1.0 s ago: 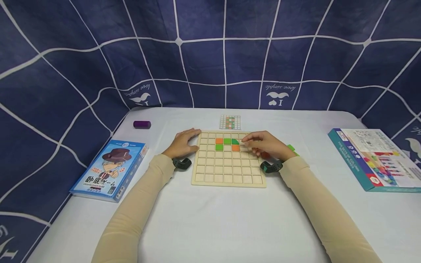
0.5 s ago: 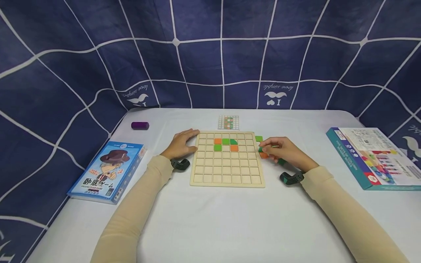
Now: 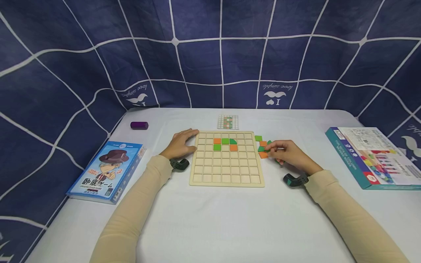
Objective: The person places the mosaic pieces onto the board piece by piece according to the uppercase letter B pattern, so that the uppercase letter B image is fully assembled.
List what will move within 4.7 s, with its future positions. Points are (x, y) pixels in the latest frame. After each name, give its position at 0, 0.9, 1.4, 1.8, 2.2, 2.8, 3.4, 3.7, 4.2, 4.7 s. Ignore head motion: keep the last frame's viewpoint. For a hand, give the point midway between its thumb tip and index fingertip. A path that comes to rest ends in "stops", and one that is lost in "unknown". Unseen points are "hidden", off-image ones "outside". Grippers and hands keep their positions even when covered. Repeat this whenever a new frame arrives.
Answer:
orange square tile: (263, 155) (263, 156) (261, 153) (251, 152) (237, 149) (220, 147) (218, 153) stops
right hand: (266, 154) (267, 159) (265, 156) (254, 153) (239, 151) (221, 148) (218, 154) (217, 156) (218, 153) (231, 148)

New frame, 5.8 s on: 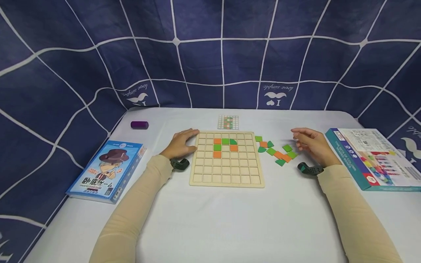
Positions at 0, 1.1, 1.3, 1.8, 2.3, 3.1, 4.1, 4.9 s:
light green square tile: (287, 148) (287, 148) (287, 148) (286, 148) (287, 142) (272, 136) (241, 141) (227, 146)
right hand: (293, 133) (291, 147) (290, 147) (290, 149) (290, 144) (274, 137) (242, 143) (228, 148)

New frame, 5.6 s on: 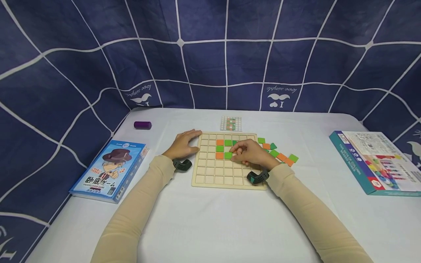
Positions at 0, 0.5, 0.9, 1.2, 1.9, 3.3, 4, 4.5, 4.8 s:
dark green quarter-circle tile: (273, 146) (273, 146) (273, 146) (273, 146) (273, 146) (269, 139) (247, 146) (239, 147) (237, 151)
right hand: (229, 157) (231, 152) (250, 140) (266, 136) (273, 144) (267, 139) (248, 146) (240, 148) (238, 152)

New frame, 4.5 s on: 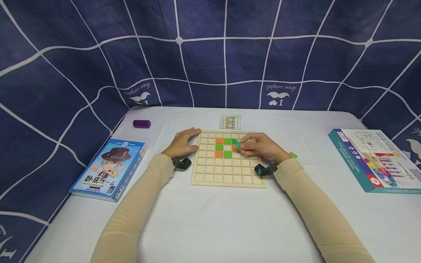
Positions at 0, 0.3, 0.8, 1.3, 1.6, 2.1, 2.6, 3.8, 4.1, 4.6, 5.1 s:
dark green quarter-circle tile: (238, 145) (236, 150) (236, 154) stops
light green square tile: (261, 138) (261, 138) (261, 138) (261, 138) (261, 138) (261, 138) (261, 138) (262, 137) (262, 136) (260, 131) (243, 139)
right hand: (239, 146) (237, 150) (235, 154) (236, 155) (236, 151) (257, 129) (264, 131) (265, 137) (264, 137) (262, 134) (245, 141)

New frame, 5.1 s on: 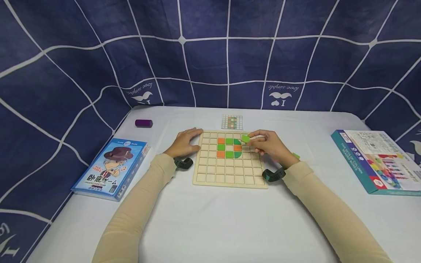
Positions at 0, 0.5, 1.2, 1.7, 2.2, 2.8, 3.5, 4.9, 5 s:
light green square tile: (245, 139) (228, 151) (222, 159) stops
right hand: (247, 142) (229, 154) (223, 161) (222, 163) (223, 160) (247, 142) (274, 137) (271, 144) (271, 143)

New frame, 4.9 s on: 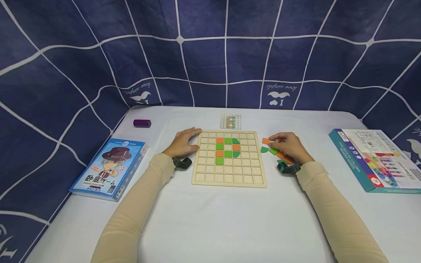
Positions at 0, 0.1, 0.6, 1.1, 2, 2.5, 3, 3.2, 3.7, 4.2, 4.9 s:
orange square tile: (266, 141) (266, 141) (261, 137) (245, 142) (231, 154) (228, 160) stops
right hand: (270, 143) (269, 143) (263, 139) (246, 144) (232, 155) (230, 163) (230, 163) (232, 160) (254, 146) (262, 151) (264, 148)

